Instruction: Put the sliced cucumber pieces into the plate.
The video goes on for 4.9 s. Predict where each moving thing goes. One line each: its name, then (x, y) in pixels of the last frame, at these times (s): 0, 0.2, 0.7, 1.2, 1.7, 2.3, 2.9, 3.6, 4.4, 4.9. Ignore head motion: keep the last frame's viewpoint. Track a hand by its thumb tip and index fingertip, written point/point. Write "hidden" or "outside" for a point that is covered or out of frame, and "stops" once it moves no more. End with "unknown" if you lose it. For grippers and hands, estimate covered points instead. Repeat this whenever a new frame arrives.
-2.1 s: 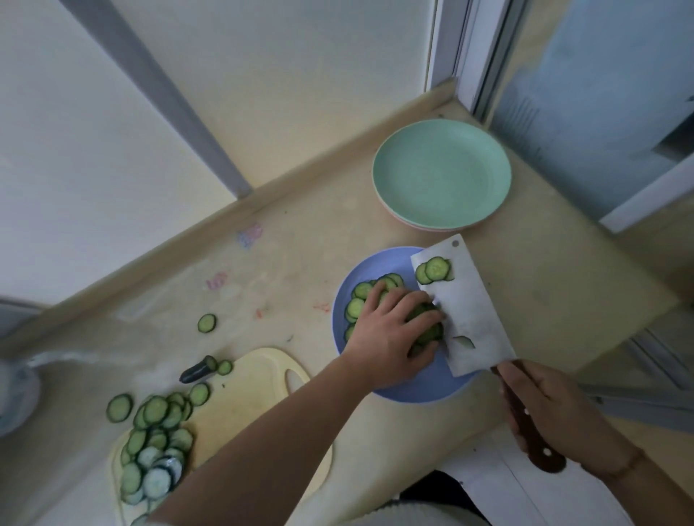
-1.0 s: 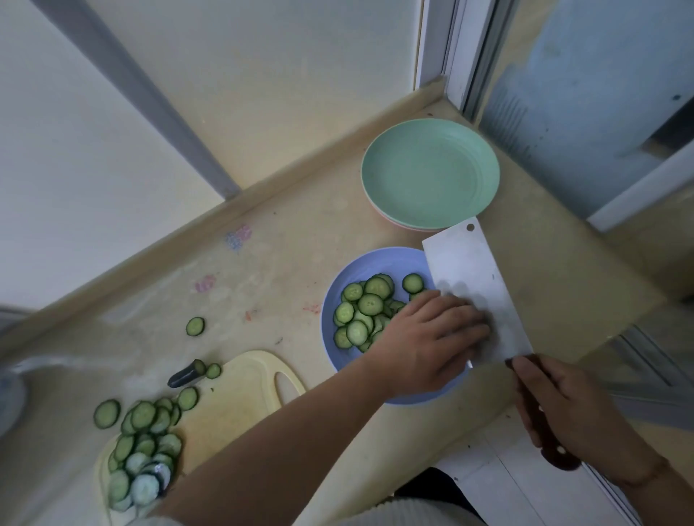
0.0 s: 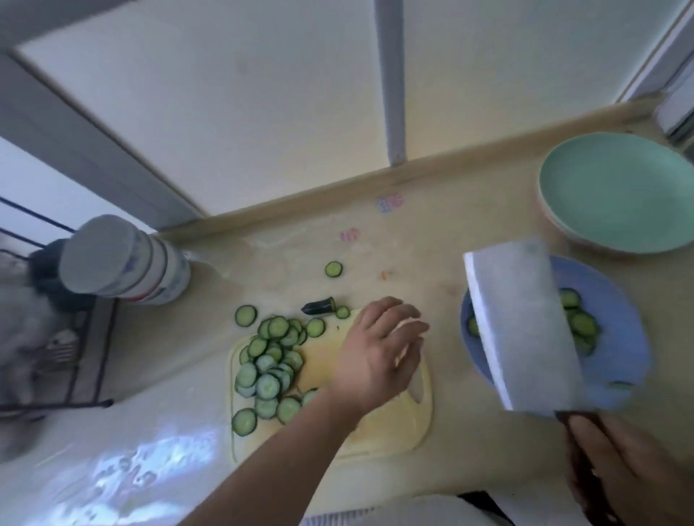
cleaver with brown handle: (529, 342) (421, 365) (383, 378) (358, 367) (366, 377) (334, 387) (348, 393) (386, 384) (604, 354) (604, 345)
pile of cucumber slices: (273, 369) (273, 369) (286, 388) (287, 383) (291, 385) (287, 384) (300, 385) (343, 372) (555, 328) (544, 327)
left hand: (412, 333)/(418, 323) (299, 335)/(295, 318) (295, 342)/(294, 322) (309, 362)/(315, 336) (328, 410)/(322, 356) (339, 421)/(321, 350) (344, 416)/(330, 347) (382, 405)/(370, 335) (576, 381)/(577, 318) (550, 389)/(552, 357)
right hand: (578, 433)/(558, 458) (445, 408)/(443, 418) (411, 423)/(413, 452) (384, 402)/(406, 433) (398, 414)/(409, 447) (343, 422)/(375, 450) (363, 427)/(378, 458) (402, 421)/(412, 447) (621, 402)/(621, 446) (632, 402)/(633, 443)

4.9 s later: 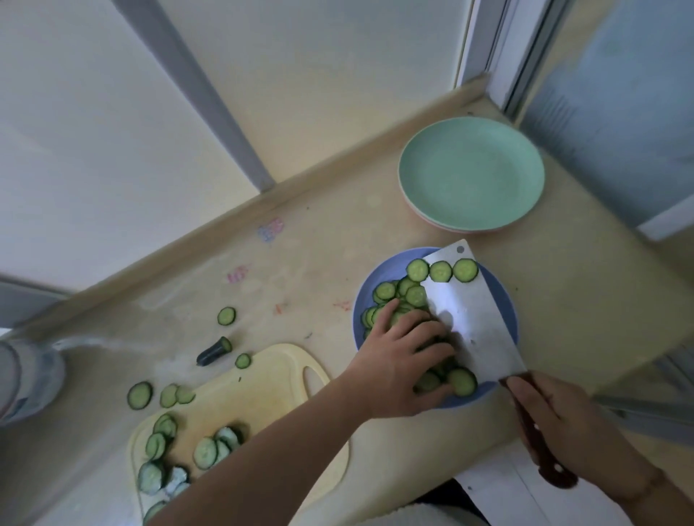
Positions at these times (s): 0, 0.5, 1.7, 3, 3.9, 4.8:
cleaver with brown handle: (478, 328) (486, 337) (342, 392) (222, 473) (260, 452) (227, 481)
pile of cucumber slices: (425, 325) (432, 333) (138, 486) (176, 488) (229, 457) (194, 487)
left hand: (447, 381)/(444, 348) (459, 310)/(466, 278) (237, 424)/(236, 402) (210, 473)/(193, 429) (175, 484)/(166, 450) (180, 481)/(163, 444)
right hand: (509, 377)/(517, 416) (520, 383)/(520, 415) (347, 436)/(354, 444) (245, 512)/outside (291, 500)/(294, 514) (239, 521)/outside

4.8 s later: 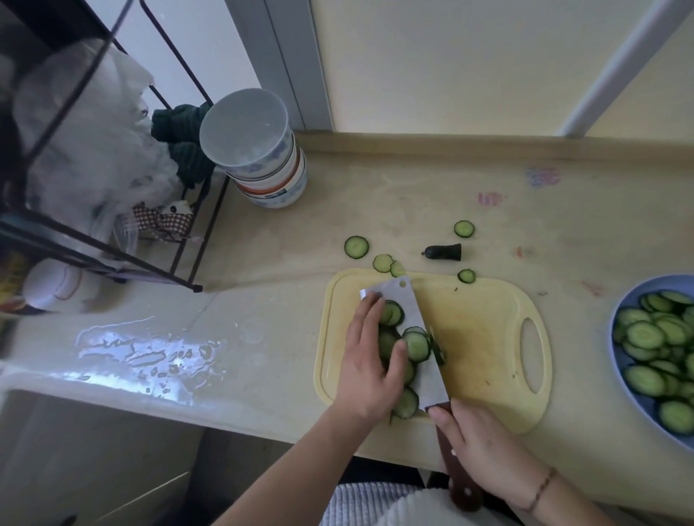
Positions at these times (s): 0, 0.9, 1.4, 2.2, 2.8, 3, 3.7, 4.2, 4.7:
cleaver with brown handle: (423, 363) (464, 360) (566, 368) outside outside outside outside outside (521, 367)
pile of cucumber slices: (403, 349) (431, 335) (523, 329) outside (693, 332) (693, 332) outside outside outside
left hand: (399, 337)/(382, 299) (469, 364)/(459, 314) (561, 365)/(560, 319) outside outside outside outside outside (410, 369)/(394, 318)
right hand: (432, 402)/(446, 434) (476, 398)/(483, 434) (594, 410)/(560, 429) outside outside outside outside outside (555, 422)/(539, 435)

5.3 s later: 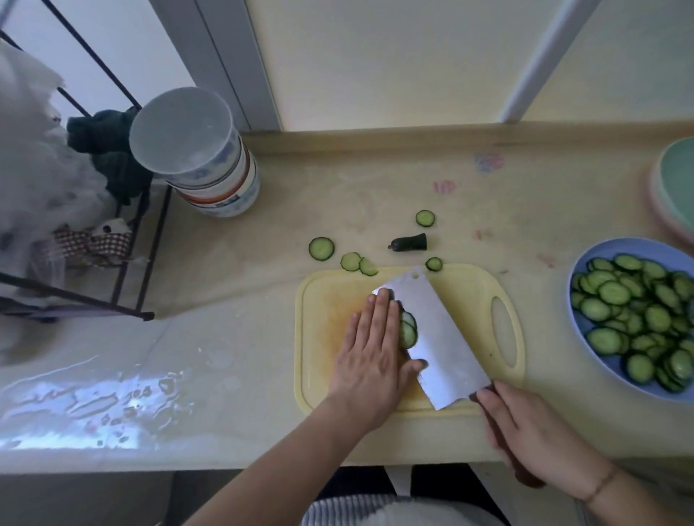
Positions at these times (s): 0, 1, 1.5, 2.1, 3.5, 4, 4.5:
cleaver with brown handle: (437, 349) (484, 355) outside outside (474, 316) stops
dark green cucumber end: (409, 243) (409, 243) (409, 243) (409, 243) (409, 243) (434, 260) (452, 253)
small cucumber slice: (434, 264) (434, 264) (434, 264) (434, 264) (448, 282) (444, 278) (459, 291)
left hand: (421, 353)/(388, 302) (432, 318)/(428, 278) outside outside (434, 294)/(446, 281) (425, 268)/(428, 252) (419, 227)/(430, 214)
right hand: (480, 385)/(494, 427) (541, 400)/(530, 429) outside outside (500, 366)/(497, 390) (496, 360)/(497, 391) (500, 361)/(489, 364)

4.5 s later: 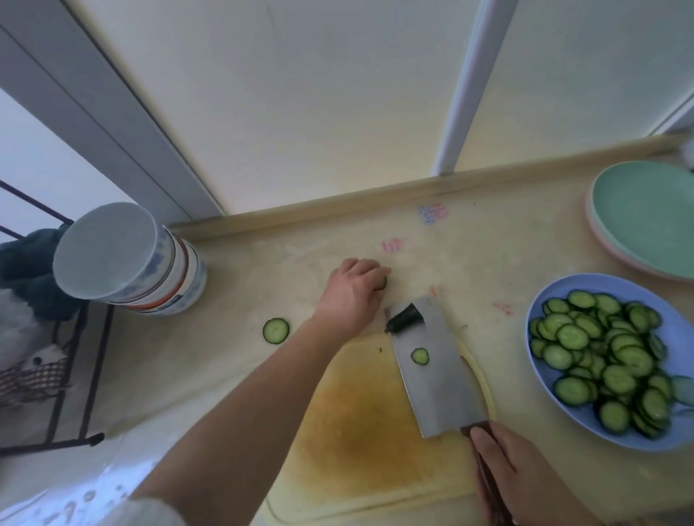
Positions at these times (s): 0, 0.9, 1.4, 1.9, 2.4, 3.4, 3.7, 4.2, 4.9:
cleaver with brown handle: (438, 380) (440, 364) (432, 379) (380, 381) stops
dark green cucumber end: (404, 319) (418, 295) (417, 327) (369, 329) (363, 330) stops
small cucumber slice: (420, 356) (422, 340) (409, 357) (364, 360) stops
round cucumber slice: (382, 282) hidden hidden (340, 336) stops
large cucumber slice: (275, 331) (275, 331) (275, 331) (288, 335) (300, 339) hidden hidden hidden (354, 378)
pair of thin cucumber slices: (314, 342) (314, 342) (314, 342) (314, 342) (316, 342) (318, 349) (322, 348) (323, 348) (339, 352)
left hand: (373, 291)/(382, 275) (405, 316)/(409, 282) (392, 351)/(402, 344) (300, 357)/(301, 325) (308, 351)/(313, 326) (305, 354)/(318, 348) (307, 350)/(320, 338) (304, 347)/(319, 328) (336, 366)/(344, 349)
right hand: (470, 432)/(458, 439) (471, 409)/(470, 437) (464, 427)/(456, 442) (415, 421)/(412, 442) (408, 423)/(412, 449) (408, 423)/(419, 455) stops

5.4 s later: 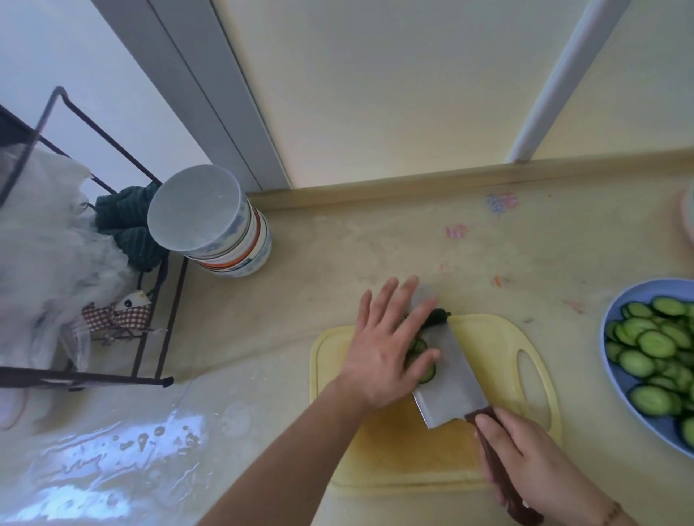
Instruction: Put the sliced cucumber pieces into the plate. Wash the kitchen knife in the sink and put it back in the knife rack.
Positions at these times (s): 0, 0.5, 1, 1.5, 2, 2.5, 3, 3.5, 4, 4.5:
cleaver with brown handle: (447, 374) (422, 421) outside outside outside outside outside outside outside outside
dark green cucumber end: (436, 317) (400, 352) (236, 515) hidden hidden hidden hidden hidden hidden hidden
left hand: (435, 344)/(428, 297) (422, 398)/(413, 348) outside/(249, 498) outside outside outside outside outside outside outside
right hand: (477, 413)/(479, 442) (461, 466)/(452, 481) outside outside outside outside outside outside outside outside

